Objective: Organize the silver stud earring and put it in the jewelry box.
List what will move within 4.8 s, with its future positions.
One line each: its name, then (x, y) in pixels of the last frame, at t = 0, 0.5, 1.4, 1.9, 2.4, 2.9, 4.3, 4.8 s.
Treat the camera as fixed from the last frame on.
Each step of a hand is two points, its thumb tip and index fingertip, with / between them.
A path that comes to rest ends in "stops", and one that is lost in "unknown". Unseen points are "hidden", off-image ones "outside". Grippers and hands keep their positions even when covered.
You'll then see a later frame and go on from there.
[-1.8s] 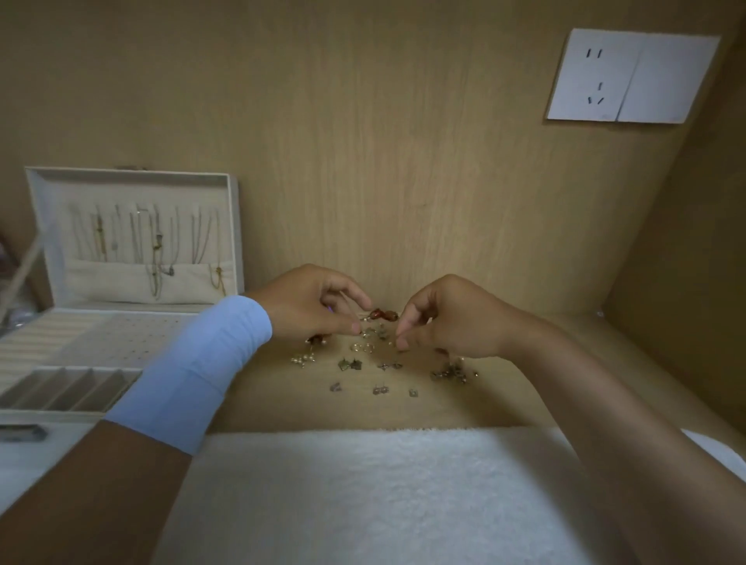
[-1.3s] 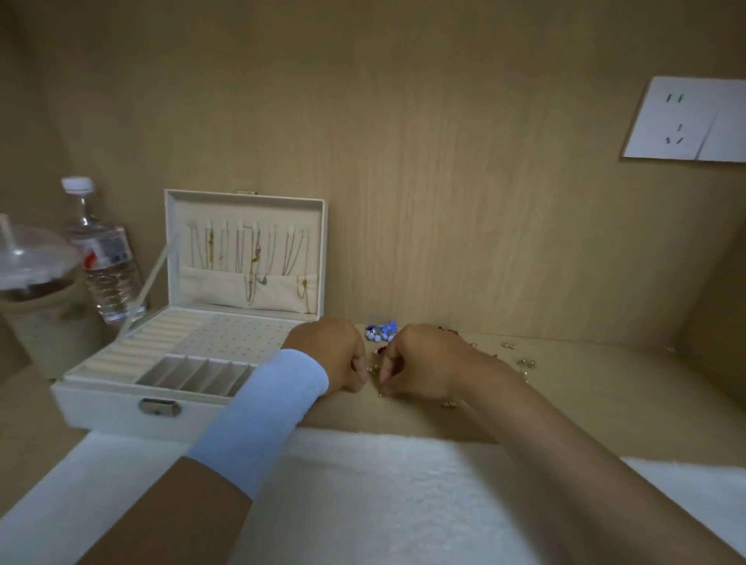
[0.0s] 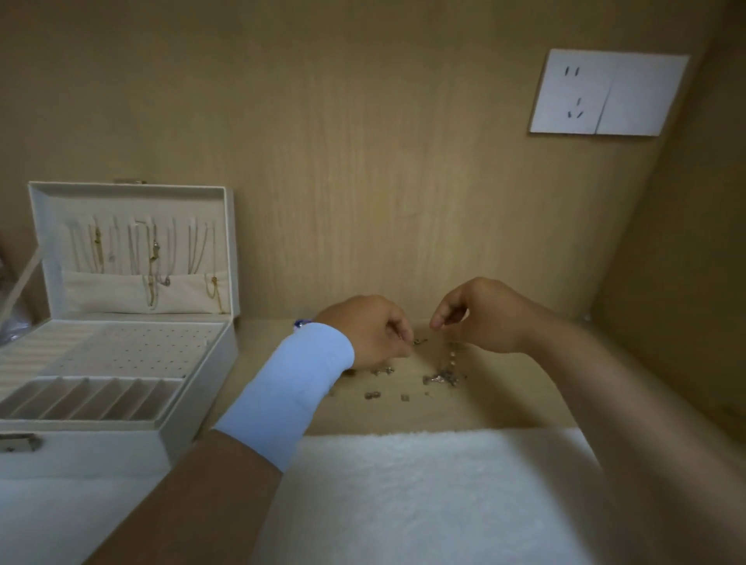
ornate silver stud earring: (441, 376) (440, 373) (441, 346) (427, 339) (428, 318) (433, 298) (417, 341) (400, 334)
left hand: (410, 347)/(413, 344) (435, 371)/(433, 372) (441, 357)/(434, 343) (422, 338)/(420, 336) (424, 319)/(432, 326) (430, 299)/(437, 304) (411, 339)/(409, 333) (395, 346)/(400, 329)
right hand: (441, 333)/(432, 332) (444, 366)/(435, 361) (436, 340)/(439, 349) (435, 370)/(444, 366) (433, 329)/(430, 320) (438, 301)/(435, 296) (428, 342)/(424, 343) (404, 341)/(402, 343)

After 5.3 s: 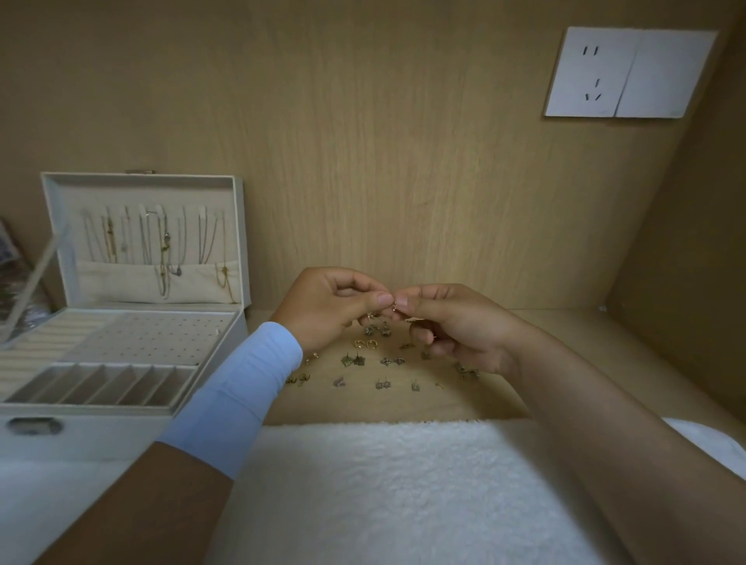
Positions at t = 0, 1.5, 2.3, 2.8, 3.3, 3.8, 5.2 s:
ornate silver stud earring: (393, 305) (349, 404) stops
ornate silver stud earring: hidden (468, 372) (472, 371) (454, 313) (431, 302) (435, 311) hidden
left hand: (391, 300)/(388, 298) (388, 337)/(390, 342) (460, 354)/(465, 350) (451, 317)/(450, 307) (425, 300)/(435, 298) (427, 306)/(437, 311) (327, 412)/(329, 400)
right hand: (392, 303)/(382, 311) (431, 327)/(425, 328) (473, 377)/(469, 369) (456, 316)/(458, 318) (461, 360)/(455, 359) (445, 351)/(445, 350) (356, 371)/(342, 357)

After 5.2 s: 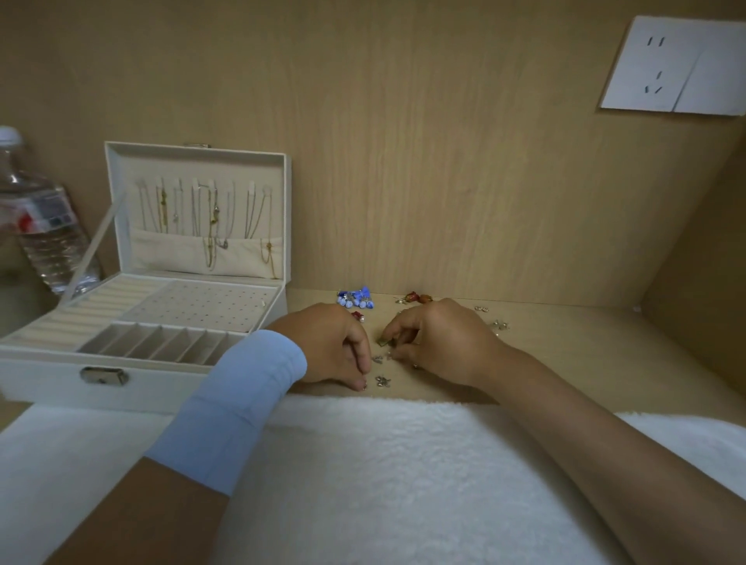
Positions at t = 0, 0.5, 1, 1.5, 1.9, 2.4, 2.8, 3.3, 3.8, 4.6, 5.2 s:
ornate silver stud earring: hidden (368, 375) (390, 335) (384, 383) stops
thin gold stud earring: (500, 365) (500, 365) (500, 365) (500, 365) (500, 365) (500, 365) (500, 365) (500, 365) (491, 370) (462, 382) (462, 382)
left hand: (366, 386)/(368, 375) (369, 375)/(369, 370) (389, 342)/(388, 325) (383, 388)/(384, 380) (427, 341)/(426, 337) (463, 361)/(465, 362) (454, 356)/(453, 356) (460, 340)/(472, 346) (473, 367)/(472, 370) (468, 359)/(469, 364) (503, 362)/(504, 362)
right hand: (393, 351)/(380, 336) (393, 348)/(383, 347) (393, 329)/(390, 333) (390, 376)/(390, 375) (480, 312)/(475, 313) (511, 346)/(503, 339) (485, 345)/(482, 342) (492, 346)/(485, 340) (490, 371)/(483, 368) (487, 347)/(482, 341) (517, 365)/(510, 357)

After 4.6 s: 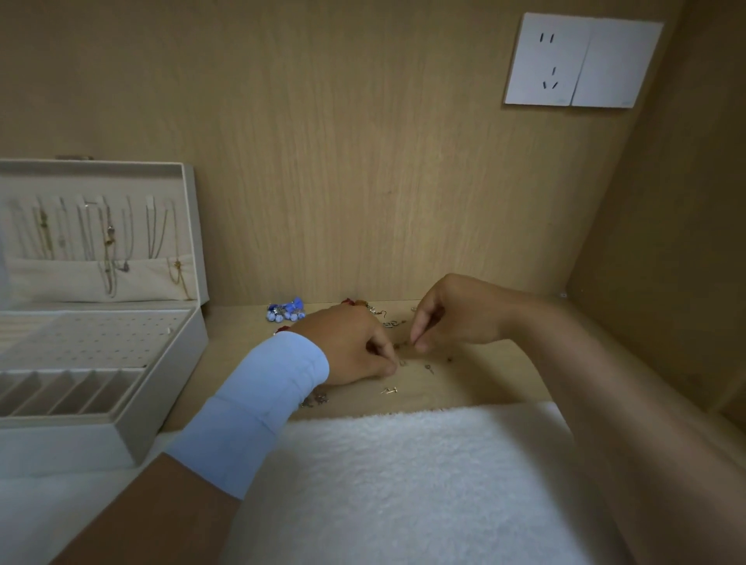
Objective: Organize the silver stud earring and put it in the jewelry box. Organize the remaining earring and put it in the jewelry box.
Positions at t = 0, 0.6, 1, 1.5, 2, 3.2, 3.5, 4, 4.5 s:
tiny silver stud earring: (428, 368) (446, 362) (356, 299) (169, 280) (110, 279) (127, 341) (129, 345) (133, 352) (133, 352)
tiny silver stud earring: (449, 359) (451, 362) (356, 298) (157, 279) (92, 282) (91, 307) (92, 309) (89, 311) (94, 314)
left hand: (396, 367)/(398, 371) (434, 364)/(436, 364) (340, 290)/(339, 286) (168, 285)/(173, 283) (108, 284)/(116, 287) (98, 309)/(107, 308) (100, 310)/(109, 304) (103, 308)/(98, 297) (110, 311)/(113, 298)
right hand: (415, 351)/(410, 346) (449, 365)/(442, 357) (358, 299)/(358, 297) (165, 279)/(165, 278) (95, 290)/(109, 274) (134, 342)/(129, 345) (135, 346)/(136, 348) (103, 317)/(95, 309) (112, 324)/(100, 317)

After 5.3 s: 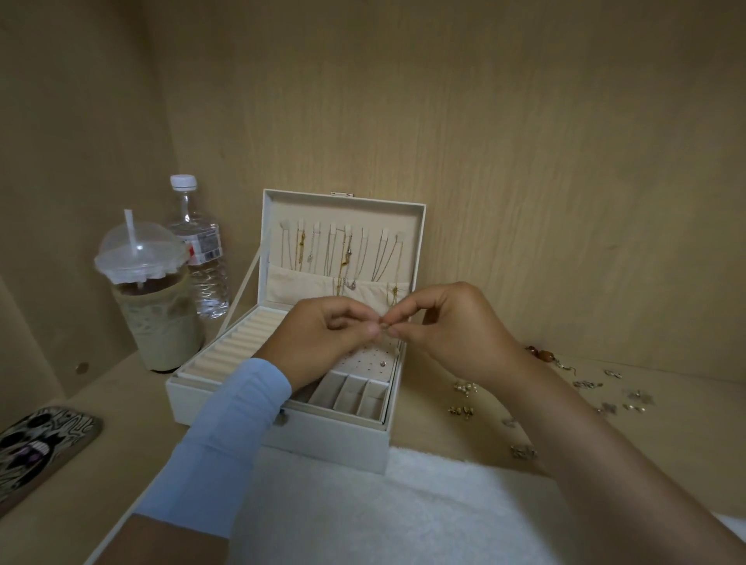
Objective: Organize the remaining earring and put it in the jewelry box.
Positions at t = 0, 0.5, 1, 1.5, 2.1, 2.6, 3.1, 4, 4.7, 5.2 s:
gold stud earring with red stones: (455, 411) (455, 411) (455, 411) (455, 411) (466, 414) (465, 390) (386, 326) (285, 286) (268, 284) (266, 282)
gold stud earring with red stones: (467, 411) (467, 411) (467, 411) (467, 411) (465, 399) (463, 388) (373, 322) hidden hidden hidden
tiny silver stud earring: (381, 324) (377, 316) (380, 365) (377, 363) hidden hidden (383, 365) stops
left hand: (377, 332)/(384, 324) (369, 321)/(373, 301) (360, 352)/(368, 352) (360, 349)/(370, 345) (466, 396)/(462, 393) (459, 373)/(450, 386) (371, 318)/(382, 301) (275, 293)/(280, 288) (264, 287)/(281, 282) (264, 285)/(277, 284)
right hand: (386, 330)/(383, 320) (376, 326)/(381, 313) (381, 366)/(380, 363) (380, 369)/(377, 362) (482, 409)/(464, 404) (474, 404)/(471, 407) (392, 318)/(392, 323) (285, 286)/(286, 279) (273, 286)/(262, 280) (272, 282)/(268, 281)

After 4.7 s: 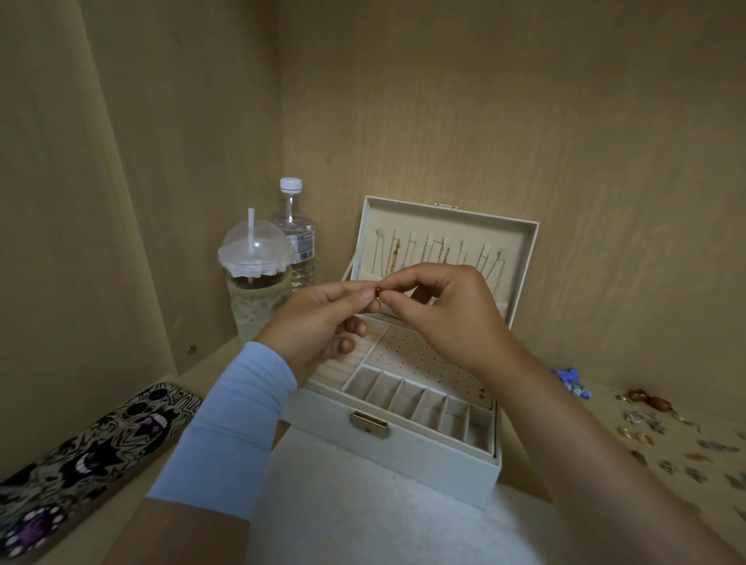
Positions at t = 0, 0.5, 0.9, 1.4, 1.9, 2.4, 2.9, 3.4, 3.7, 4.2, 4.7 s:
gold stud earring with red stones: (378, 292) (378, 290) (380, 297) (390, 315) (377, 349) (386, 357) stops
gold stud earring with red stones: hidden hidden hidden hidden (368, 299) (379, 295) (383, 305) (382, 351) stops
left hand: (371, 294)/(387, 291) (374, 293)/(384, 293) (379, 296)/(391, 302) (366, 296)/(380, 305) (362, 294)/(375, 289) (373, 292)/(381, 292) (374, 304)/(383, 309) (378, 352)/(380, 353) (381, 346)/(384, 346) (379, 334)/(386, 320) (391, 345)/(362, 320)
right hand: (383, 295)/(375, 288) (384, 290)/(380, 289) (380, 303)/(382, 289) (391, 320)/(388, 314) (379, 344)/(380, 346) (376, 314)/(377, 287) (387, 307)/(385, 304) (380, 358)/(388, 355) (384, 346)/(386, 357) (451, 319)/(447, 326) (446, 408)/(461, 383)

